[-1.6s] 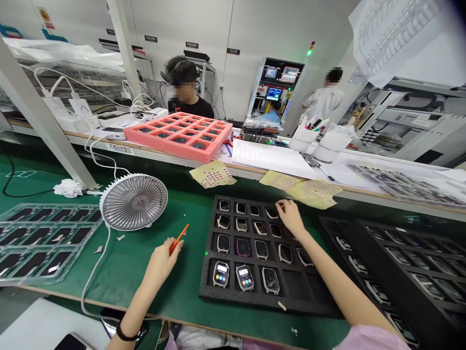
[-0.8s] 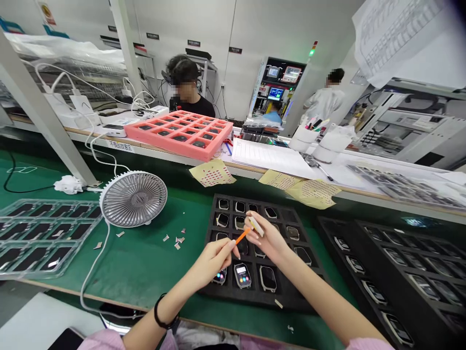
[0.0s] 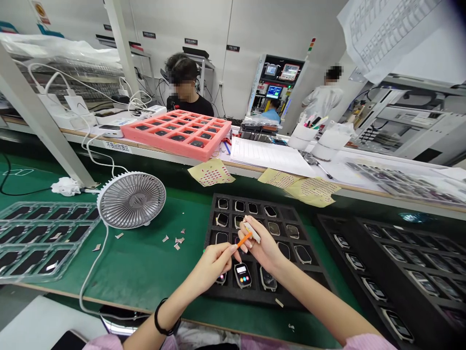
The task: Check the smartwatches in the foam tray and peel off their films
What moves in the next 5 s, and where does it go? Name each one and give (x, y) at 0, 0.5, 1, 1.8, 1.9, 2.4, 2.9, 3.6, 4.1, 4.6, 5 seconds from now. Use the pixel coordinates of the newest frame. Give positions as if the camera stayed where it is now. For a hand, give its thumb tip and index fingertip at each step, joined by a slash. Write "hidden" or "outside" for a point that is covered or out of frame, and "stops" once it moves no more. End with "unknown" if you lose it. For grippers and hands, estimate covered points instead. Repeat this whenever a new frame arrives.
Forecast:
orange pry tool: (244, 240) (244, 239) (230, 237) (180, 235) (179, 234) (189, 235) (243, 249) (250, 253) (238, 252) (190, 229) (173, 231)
silver smartwatch: (252, 232) (252, 234) (240, 233) (286, 213) stops
silver smartwatch: (293, 231) (293, 231) (293, 231) (293, 231) (293, 231) (293, 229) (272, 232) (257, 243) (250, 241) (292, 228) (291, 226)
left hand: (237, 244)/(238, 263) (237, 245)/(239, 263) (239, 241)/(232, 255) (183, 238)/(178, 249) (183, 237)/(179, 246) (192, 239)/(187, 250) (233, 256)/(237, 265) (244, 259)/(247, 277) (245, 254)/(239, 268) (198, 236)/(195, 249) (178, 235)/(177, 238)
right hand: (246, 216)/(250, 230) (247, 218)/(248, 230) (237, 226)/(236, 231) (291, 222)/(294, 222) (289, 225)/(292, 224) (290, 227)/(293, 222) (277, 226)/(271, 222) (251, 232)/(250, 239) (246, 239)/(245, 243) (285, 220)/(285, 222) (285, 222)/(286, 224)

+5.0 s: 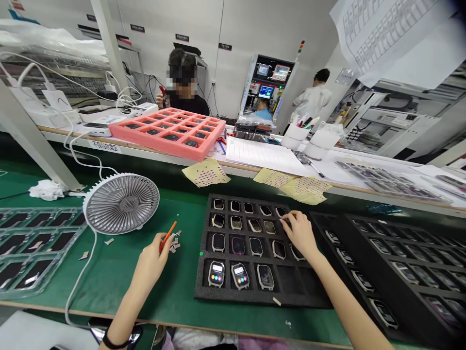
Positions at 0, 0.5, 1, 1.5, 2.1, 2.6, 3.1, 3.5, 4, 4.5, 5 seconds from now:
orange pry tool: (168, 235) (200, 233) (250, 252) (246, 249) (239, 242) (188, 236) (183, 239) (222, 243) (238, 246) (231, 242) (198, 237)
silver smartwatch: (269, 227) (269, 224) (258, 240) (256, 242) (253, 246) (271, 220) (273, 224) (274, 228) stops
silver smartwatch: (254, 225) (254, 225) (254, 225) (254, 225) (254, 225) (254, 225) (254, 224) (250, 226) (246, 240) (243, 242) (247, 224)
left hand: (173, 239)/(172, 242) (197, 242)/(200, 245) (245, 254)/(248, 270) (241, 254)/(245, 270) (241, 251)/(239, 268) (193, 240)/(187, 252) (187, 241)/(185, 248) (218, 248)/(221, 260) (234, 250)/(237, 267) (232, 248)/(231, 264) (208, 241)/(200, 257)
right hand: (281, 220)/(281, 223) (265, 221)/(265, 220) (254, 227)/(254, 233) (251, 227)/(251, 235) (248, 233)/(245, 235) (270, 216)/(268, 215) (253, 221)/(251, 222) (249, 217)/(246, 217) (241, 227)/(241, 231) (238, 229)/(237, 233) (244, 218)/(242, 217)

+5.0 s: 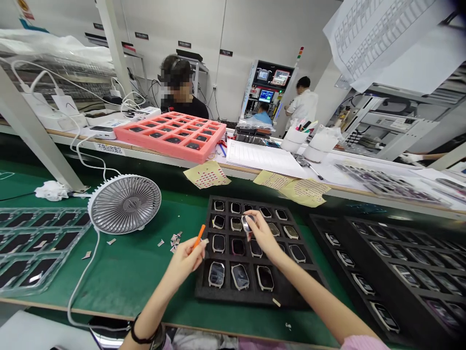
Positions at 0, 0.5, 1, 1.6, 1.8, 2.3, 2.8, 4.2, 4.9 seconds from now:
orange pry tool: (199, 237) (180, 236) (218, 235) (229, 239) (230, 239) (209, 232) (177, 238) (216, 229) (220, 234)
silver smartwatch: (236, 224) (235, 224) (233, 224) (236, 233) (239, 236) (230, 232) hidden hidden hidden
left hand: (209, 241)/(201, 257) (187, 237)/(183, 248) (214, 239)/(218, 250) (229, 243)/(230, 257) (229, 245)/(231, 257) (216, 234)/(211, 246) (184, 238)/(182, 239) (214, 235)/(218, 244) (219, 238)/(223, 246)
right hand: (245, 219)/(243, 218) (237, 221)/(236, 222) (232, 217)/(229, 216) (230, 221)/(232, 231) (231, 222)/(234, 229) (230, 223)/(228, 221) (223, 220)/(224, 221) (220, 212)/(219, 211) (224, 217)/(218, 219)

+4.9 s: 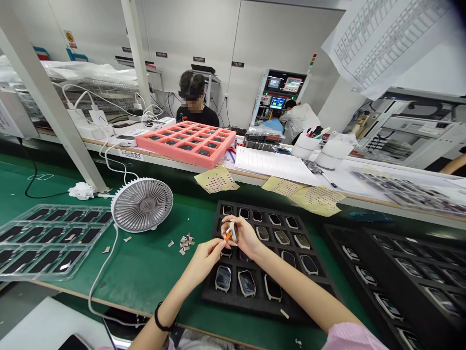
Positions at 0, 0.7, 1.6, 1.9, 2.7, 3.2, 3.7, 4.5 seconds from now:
orange pry tool: (227, 237) (229, 237) (232, 242) (233, 243) (220, 233) (200, 233) (191, 237) (192, 243)
silver smartwatch: (232, 231) (236, 229) (238, 236) (239, 236) (233, 234) (227, 224) stops
left hand: (226, 241)/(231, 250) (226, 243)/(231, 252) (231, 244)/(235, 255) (232, 246)/(236, 256) (232, 235)/(227, 246) (209, 228)/(204, 239) (199, 238)/(194, 250) (195, 244)/(195, 246)
right hand: (231, 220)/(226, 222) (231, 212)/(232, 224) (230, 216)/(230, 225) (230, 215)/(231, 225) (224, 212)/(225, 225) (225, 219)/(223, 217) (222, 220)/(222, 220) (220, 249)/(223, 245)

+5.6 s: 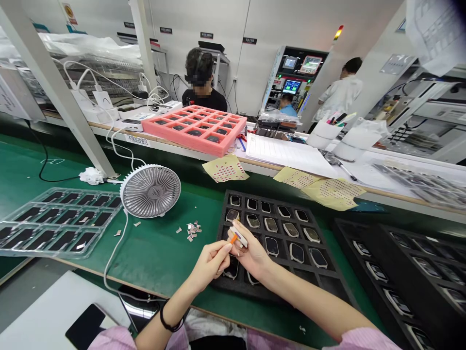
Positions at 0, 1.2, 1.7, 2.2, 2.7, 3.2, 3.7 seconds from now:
orange pry tool: (233, 240) (184, 233) (227, 238) (265, 263) (309, 337) outside (187, 240)
silver smartwatch: (239, 237) (229, 236) stops
purple smartwatch: (253, 242) (253, 242) (251, 237) (275, 260) (317, 330) outside (263, 247)
left hand: (231, 245)/(235, 259) (191, 233)/(189, 236) (225, 242)/(228, 250) (262, 267)/(260, 287) outside outside (194, 237)/(190, 248)
right hand: (232, 224)/(236, 231) (253, 236)/(252, 235) (249, 235)/(246, 231) (269, 242)/(269, 253) (316, 315)/(299, 301) (306, 349)/(296, 330) (265, 249)/(261, 240)

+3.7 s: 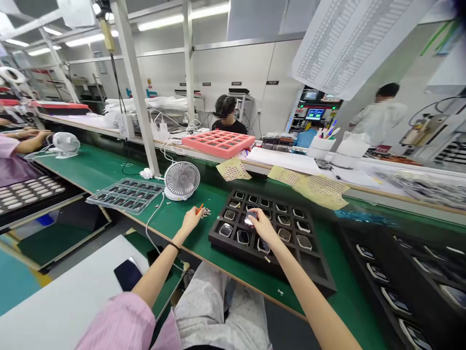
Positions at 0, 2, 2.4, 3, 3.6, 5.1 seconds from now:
orange pry tool: (199, 209) (198, 212) (196, 208) (216, 209) (248, 216) (207, 206)
silver smartwatch: (263, 224) (263, 224) (263, 224) (262, 223) (255, 217) (263, 223)
left hand: (204, 208)/(201, 215) (198, 215)/(196, 216) (197, 211)/(197, 213) (217, 207)/(220, 213) (244, 215)/(245, 229) (210, 206)/(208, 212)

